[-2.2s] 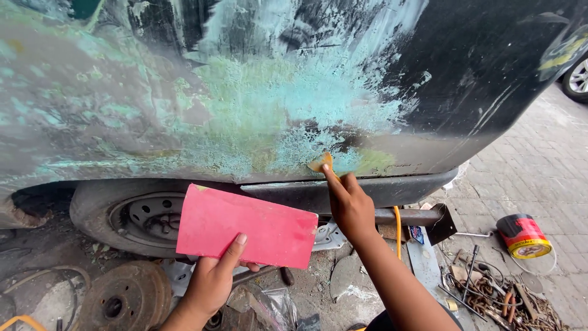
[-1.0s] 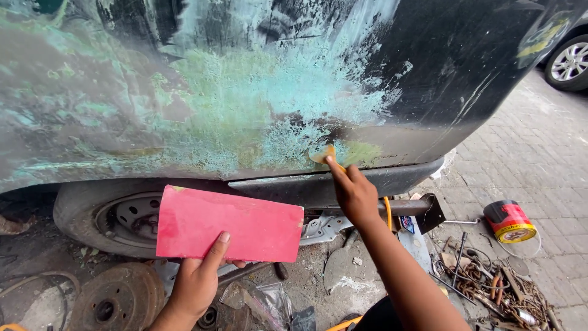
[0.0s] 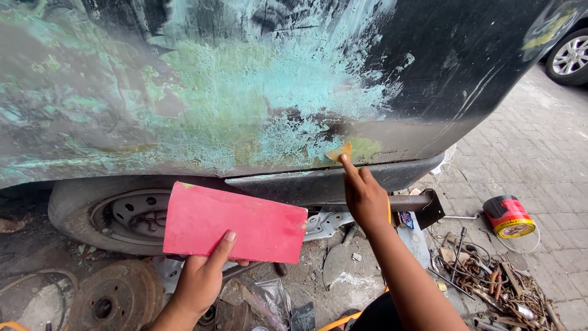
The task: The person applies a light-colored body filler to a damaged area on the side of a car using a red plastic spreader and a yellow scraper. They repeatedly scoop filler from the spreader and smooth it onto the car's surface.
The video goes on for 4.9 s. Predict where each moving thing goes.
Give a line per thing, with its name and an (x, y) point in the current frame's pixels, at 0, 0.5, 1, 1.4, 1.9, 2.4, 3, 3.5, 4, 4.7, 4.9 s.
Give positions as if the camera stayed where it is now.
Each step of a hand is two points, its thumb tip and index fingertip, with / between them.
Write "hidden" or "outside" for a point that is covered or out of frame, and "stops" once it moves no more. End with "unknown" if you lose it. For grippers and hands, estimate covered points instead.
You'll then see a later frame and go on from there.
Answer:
red plastic spreader: (235, 224) (240, 227) (234, 225) (236, 224) (241, 224) (238, 225) (251, 239) (270, 251) (247, 246) (274, 249) (270, 234)
yellow scraper: (342, 154) (344, 150) (375, 170) (363, 158) (327, 162) (401, 163) (300, 215) (308, 214) (305, 218) (323, 209) (309, 216)
left hand: (231, 236)/(244, 250) (235, 238)/(247, 258) (231, 237)/(241, 245) (232, 236)/(241, 245) (238, 235)/(244, 233) (235, 236)/(240, 234) (260, 251)/(259, 259) (272, 262)/(263, 279) (251, 256)/(249, 224) (240, 256)/(273, 234) (251, 251)/(275, 233)
right hand: (349, 179)/(344, 158) (347, 175)/(346, 154) (370, 187)/(393, 169) (368, 166)/(362, 175) (333, 174)/(338, 179) (404, 177)/(398, 177) (309, 222)/(304, 213) (315, 230)/(313, 213) (315, 226)/(313, 223) (323, 227)/(316, 223) (311, 241)/(304, 233)

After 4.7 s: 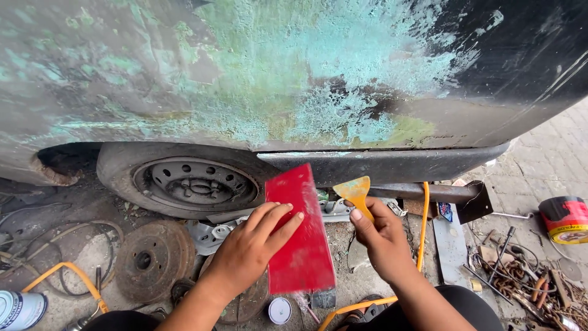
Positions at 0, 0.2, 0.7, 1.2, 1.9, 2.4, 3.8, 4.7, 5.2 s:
red plastic spreader: (300, 230) (296, 215) (296, 214) (267, 197) (305, 233) (283, 217) (289, 228) (283, 222) (301, 231)
yellow scraper: (356, 194) (340, 199) (340, 201) (330, 205) (320, 207) (328, 202) (327, 204) (320, 208) (320, 207)
left hand: (264, 233)/(300, 214) (276, 231)/(302, 215) (253, 215)/(275, 201) (263, 212)/(269, 201) (295, 259)/(304, 215) (284, 229)/(275, 249) (284, 239)/(295, 211) (281, 233)/(297, 201) (293, 250)/(302, 214)
right hand: (354, 213)/(347, 208) (339, 226)/(332, 216) (331, 224)/(328, 216) (343, 211)/(343, 220) (328, 221)/(316, 218) (340, 216)/(331, 209) (341, 215)/(329, 209) (332, 215)/(323, 210) (329, 219)/(317, 217)

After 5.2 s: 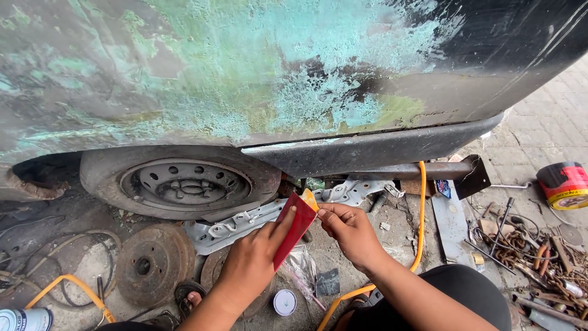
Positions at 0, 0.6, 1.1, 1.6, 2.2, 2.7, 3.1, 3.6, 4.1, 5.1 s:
red plastic spreader: (293, 226) (283, 223) (259, 204) (296, 229) (277, 220) (260, 211) (278, 224) (247, 199) (230, 196) (238, 193)
yellow scraper: (311, 200) (308, 195) (318, 195) (311, 201) (305, 197) (311, 204) (317, 195) (332, 178) (360, 142) (358, 137)
left hand: (287, 247)/(292, 209) (282, 234)/(275, 247) (260, 218)/(262, 209) (287, 253)/(296, 211) (276, 229)/(273, 237) (259, 225)/(261, 219) (272, 239)/(283, 204) (245, 209)/(246, 189) (236, 210)/(228, 184) (241, 205)/(236, 184)
right hand: (320, 212)/(308, 210) (322, 215)/(315, 194) (330, 205)/(326, 198) (319, 213)/(310, 213) (318, 217)/(312, 194) (321, 212)/(316, 205) (332, 206)/(320, 201) (346, 192)/(339, 178) (361, 158)/(359, 150) (357, 152)/(358, 145)

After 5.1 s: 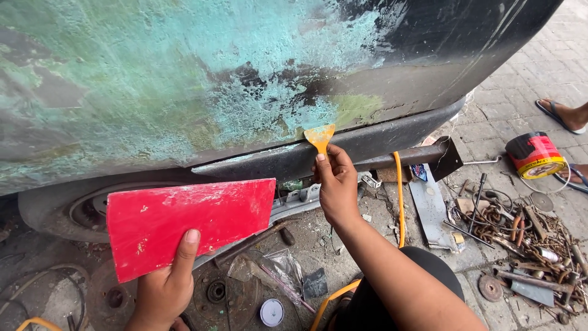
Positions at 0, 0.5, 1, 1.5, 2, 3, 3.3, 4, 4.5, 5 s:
red plastic spreader: (188, 223) (188, 223) (196, 224) (208, 221) (200, 226) (242, 238) (215, 230) (247, 244) (225, 238) (238, 236)
yellow scraper: (321, 140) (344, 127) (323, 138) (302, 160) (255, 209) (275, 213) (263, 218) (269, 212) (275, 220) (270, 215)
left hand: (193, 238)/(186, 213) (191, 235)/(182, 210) (196, 235)/(198, 218) (206, 238)/(211, 224) (198, 241)/(201, 219) (242, 251)/(235, 268) (217, 243)/(223, 233) (247, 257)/(239, 274) (225, 253)/(220, 264) (238, 255)/(227, 276)
right hand: (321, 157)/(321, 148) (343, 149)/(343, 141) (325, 155)/(323, 148) (310, 182)/(305, 162) (279, 221)/(263, 207) (290, 227)/(281, 212) (285, 230)/(269, 214) (285, 232)/(272, 206) (285, 229)/(282, 223) (286, 230)/(273, 210)

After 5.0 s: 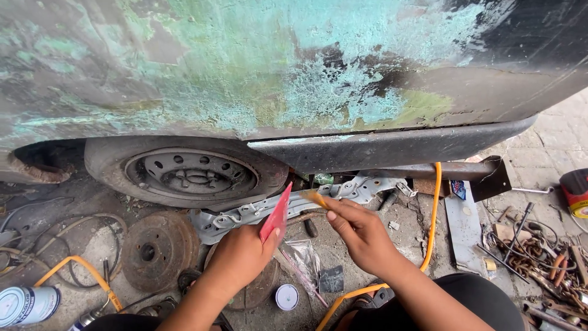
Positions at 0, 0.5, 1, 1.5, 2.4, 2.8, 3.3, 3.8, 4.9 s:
red plastic spreader: (277, 214) (256, 224) (278, 218) (294, 234) (247, 205) (284, 223) (270, 186) (258, 139) (280, 194)
yellow scraper: (316, 199) (312, 195) (315, 202) (320, 197) (322, 198) (315, 207) outside outside (325, 178)
left hand: (276, 232)/(262, 250) (255, 234)/(261, 201) (278, 229)/(270, 244) (268, 255)/(297, 211) (254, 221)/(253, 197) (276, 235)/(296, 197) (274, 199)/(263, 175) (259, 154)/(260, 161) (276, 211)/(273, 212)
right hand: (330, 216)/(318, 194) (323, 207)/(316, 202) (336, 224)/(327, 200) (333, 208)/(315, 201) (334, 209)/(329, 197) (331, 219)/(314, 210) outside (514, 8)/outside (348, 198)/(333, 181)

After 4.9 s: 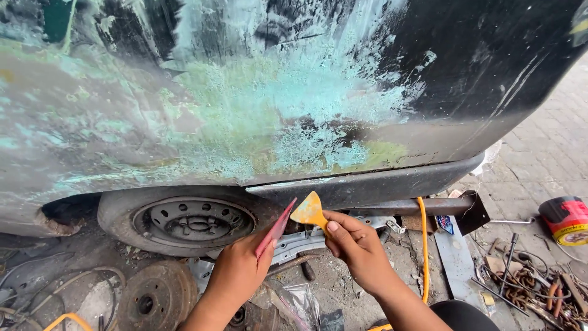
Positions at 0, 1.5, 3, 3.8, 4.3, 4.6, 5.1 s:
red plastic spreader: (276, 228) (254, 228) (246, 227) (260, 230) (292, 238) (285, 235) (247, 218)
yellow scraper: (311, 211) (292, 224) (306, 226) (293, 223) (307, 240) (324, 204) (303, 229)
left hand: (272, 243)/(270, 245) (257, 234)/(260, 235) (256, 241)/(250, 258) (264, 239)/(266, 236) (284, 264)/(286, 226) (273, 254)/(279, 230) (253, 233)/(255, 218)
right hand: (331, 227)/(319, 214) (312, 244)/(299, 225) (320, 236)/(315, 228) (314, 241)/(301, 223) (311, 239)/(298, 237) (344, 221)/(333, 207) (319, 239)/(312, 228)

